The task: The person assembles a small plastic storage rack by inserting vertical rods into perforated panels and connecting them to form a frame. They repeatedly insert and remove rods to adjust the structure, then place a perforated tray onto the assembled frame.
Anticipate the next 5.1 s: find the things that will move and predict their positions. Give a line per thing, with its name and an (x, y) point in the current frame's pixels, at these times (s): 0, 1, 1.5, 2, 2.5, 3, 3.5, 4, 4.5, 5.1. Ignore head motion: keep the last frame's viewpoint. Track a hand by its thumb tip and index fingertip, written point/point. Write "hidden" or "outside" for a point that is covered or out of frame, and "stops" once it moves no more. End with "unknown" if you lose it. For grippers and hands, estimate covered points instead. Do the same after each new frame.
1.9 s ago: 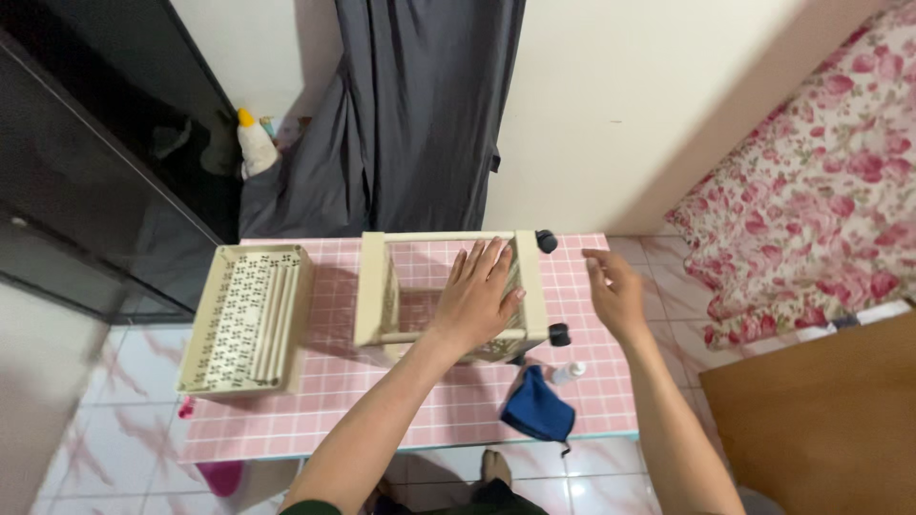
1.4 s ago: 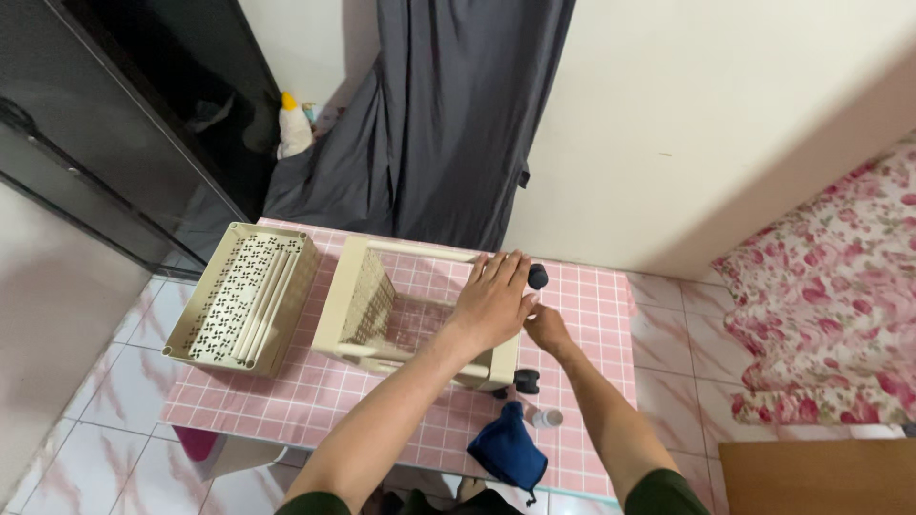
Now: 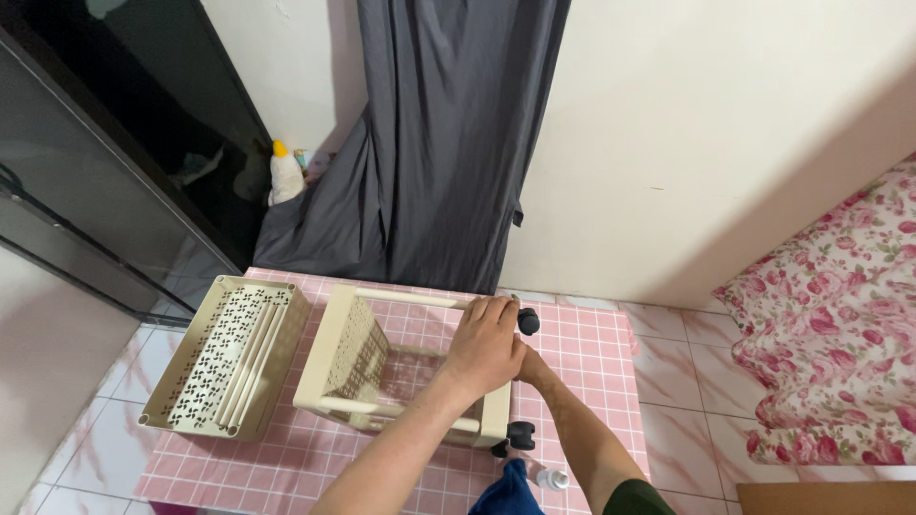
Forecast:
beige rack base with black wheels: (494, 383) (492, 389) (495, 396) (495, 396) (497, 368) (499, 365) (496, 358) (460, 388) (460, 381) (488, 373)
beige perforated tray: (343, 358) (344, 357) (345, 359) (344, 361) (347, 349) (354, 347) (355, 346) (343, 356) (351, 346) (371, 355)
cream plastic rod: (418, 299) (418, 301) (420, 304) (427, 309) (427, 293) (430, 290) (429, 285) (393, 307) (394, 299) (433, 300)
cream plastic rod: (425, 352) (421, 362) (424, 369) (421, 374) (429, 361) (429, 362) (421, 361) hidden hidden (398, 365)
left hand: (516, 338)/(514, 303) (508, 330)/(513, 306) (511, 334)/(514, 310) (512, 351)/(505, 327) (510, 399)/(507, 367) (506, 396)/(505, 364) (500, 389)/(498, 355) (329, 372)/(316, 341) (332, 360)/(321, 333) (364, 291)/(370, 274)
right hand: (491, 362)/(491, 339) (530, 303)/(524, 326) (525, 455)/(521, 413) (537, 440)/(521, 452) (503, 454)/(502, 429) (495, 426)/(504, 424) (498, 419)/(522, 421) (342, 428)/(341, 402) (323, 398)/(333, 386) (372, 296)/(367, 283)

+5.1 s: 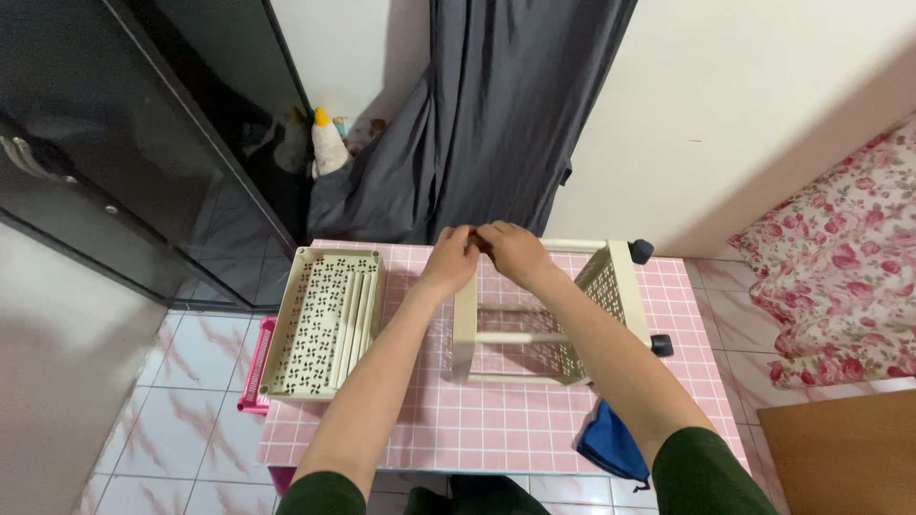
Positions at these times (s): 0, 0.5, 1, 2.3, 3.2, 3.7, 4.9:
beige rack base with black wheels: (608, 308) (610, 302) (602, 309) (604, 304) (611, 312) (607, 303) (562, 333)
beige perforated tray: (465, 308) (464, 306) (464, 302) (461, 299) (466, 305) (459, 293) (432, 320)
cream plastic rod: (551, 245) (548, 241) (541, 237) (539, 231) (543, 238) (541, 235) (509, 366)
cream plastic rod: (515, 309) (514, 301) (515, 306) (515, 304) (524, 309) (519, 288) (497, 245)
left hand: (473, 243)/(474, 228) (467, 238)/(461, 220) (434, 370)/(439, 342) (456, 378)/(452, 370) (464, 234)/(459, 227) (463, 252)/(455, 222) (420, 378)/(420, 356)
right hand: (485, 246)/(480, 234) (486, 251)/(477, 223) (491, 390)/(488, 384) (476, 380)/(465, 368) (615, 249)/(633, 224) (613, 250)/(627, 242) (585, 383)/(608, 364)

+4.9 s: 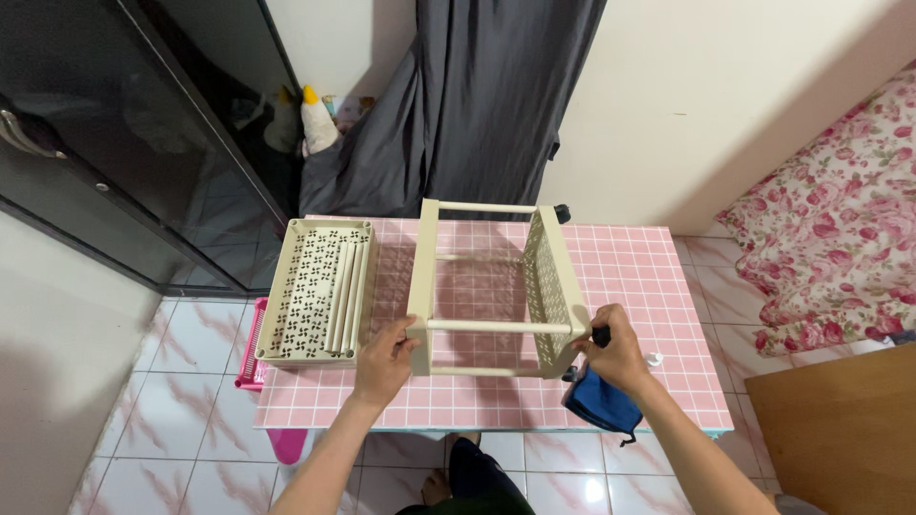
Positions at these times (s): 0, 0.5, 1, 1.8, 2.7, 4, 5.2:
beige perforated tray: (424, 286) (422, 296) (423, 299) (428, 314) (433, 311) (429, 301) (423, 293)
cream plastic rod: (499, 326) (493, 361) (493, 362) (496, 374) (498, 363) hidden (493, 356)
cream plastic rod: (487, 207) (485, 220) (483, 221) (498, 221) (496, 217) (496, 224) (476, 211)
left hand: (413, 340)/(413, 318) (417, 372)/(409, 347) (424, 300)/(405, 264) (438, 229)/(433, 227) (439, 229)/(420, 224) (442, 228)/(445, 217) (415, 295)/(423, 287)
right hand: (575, 344)/(597, 324) (564, 372)/(586, 354) (541, 306)/(550, 283) (445, 232)/(443, 225) (459, 245)/(461, 238) (452, 269)/(446, 264) (425, 314)/(427, 299)

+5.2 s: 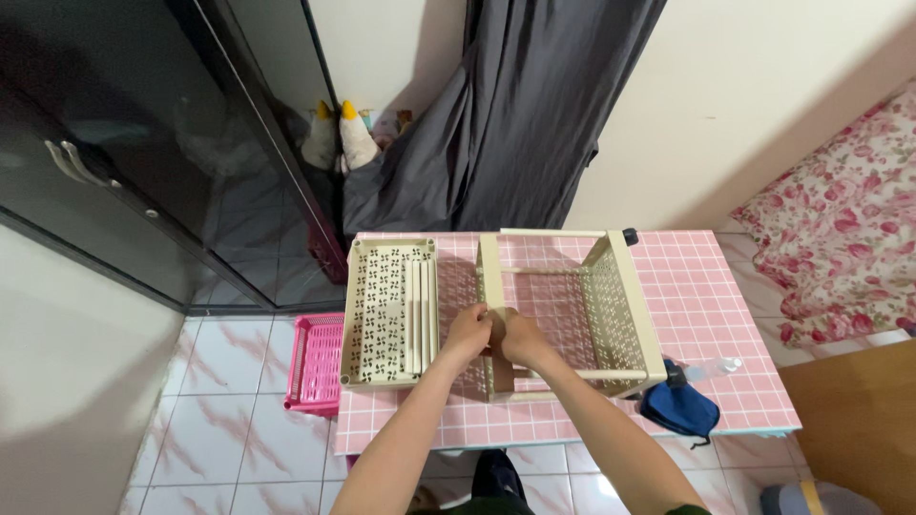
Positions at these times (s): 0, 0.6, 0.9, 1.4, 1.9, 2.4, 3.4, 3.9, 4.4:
beige perforated tray: (491, 312) (493, 315) (491, 316) (493, 315) (474, 307) (466, 268) (401, 302) stops
left hand: (490, 316)/(494, 307) (492, 405)/(493, 374) (489, 418)/(489, 393) (491, 407)/(486, 404) (474, 403)/(479, 389) (469, 377)/(481, 363) (354, 364)/(352, 351) stops
right hand: (500, 334)/(497, 319) (522, 381)/(522, 377) (515, 411)/(509, 404) (516, 406)/(505, 398) (497, 413)/(504, 386) (476, 335)/(499, 303) (451, 341)/(448, 335) stops

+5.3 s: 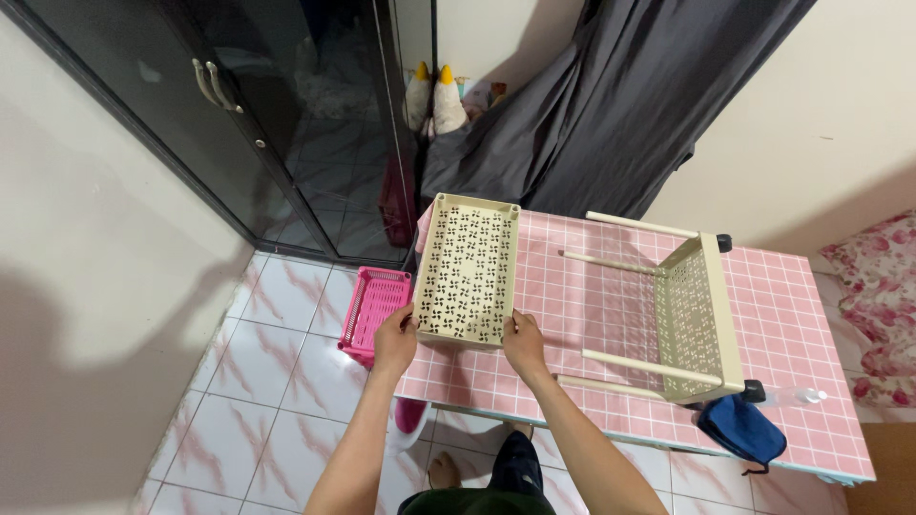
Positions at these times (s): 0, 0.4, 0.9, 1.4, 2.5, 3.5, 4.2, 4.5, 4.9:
cream plastic rod: (651, 366) (651, 366) (651, 366) (651, 366) (651, 366) (643, 369) (641, 371) (639, 372) (669, 373)
left hand: (415, 318)/(412, 304) (413, 317)/(411, 302) (414, 316)/(413, 303) (426, 328)/(416, 303) (421, 327)/(414, 304) (697, 395)/(690, 375) (698, 391)/(683, 384) (710, 390)/(680, 380) (694, 342)/(687, 348)
right hand: (507, 316)/(505, 312) (505, 316)/(505, 306) (507, 316)/(506, 306) (505, 323)/(509, 306) (498, 326)/(505, 305) (708, 342)/(705, 321) (701, 344)/(696, 323) (702, 341)/(697, 323) (715, 347)/(711, 331)

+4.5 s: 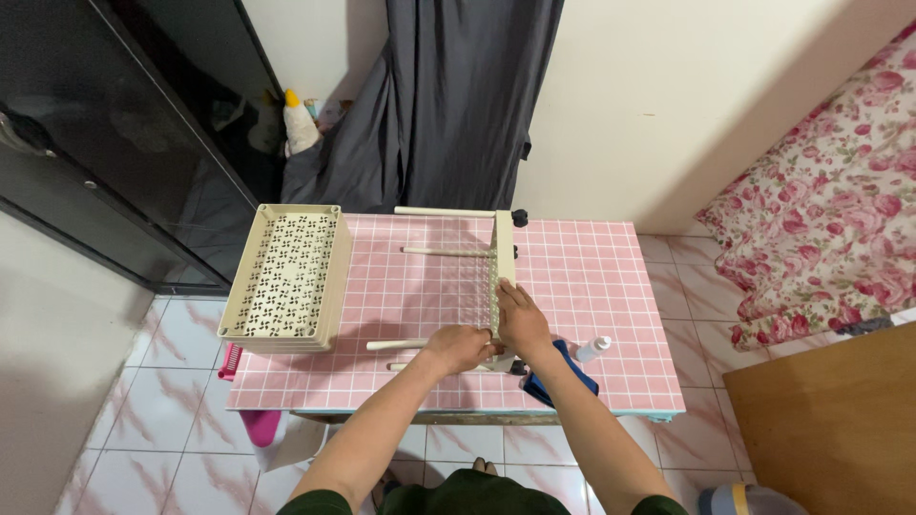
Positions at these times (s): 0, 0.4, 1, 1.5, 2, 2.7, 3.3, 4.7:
cream plastic rod: (432, 343) (447, 338) (455, 284) (381, 262) (322, 274) (329, 275) (330, 275) hidden
left hand: (500, 349)/(484, 345) (473, 306)/(475, 313) (461, 286)/(459, 277) (385, 284)/(380, 273) (323, 287)/(321, 285) (327, 297)/(326, 285) (321, 289)/(319, 278) (490, 230)/(492, 224)
right hand: (503, 306)/(499, 289) (498, 308)/(495, 294) (458, 344)/(454, 341) (384, 325)/(393, 301) (314, 328)/(319, 304) (305, 329)/(316, 312) (332, 312)/(345, 289) (506, 229)/(503, 217)

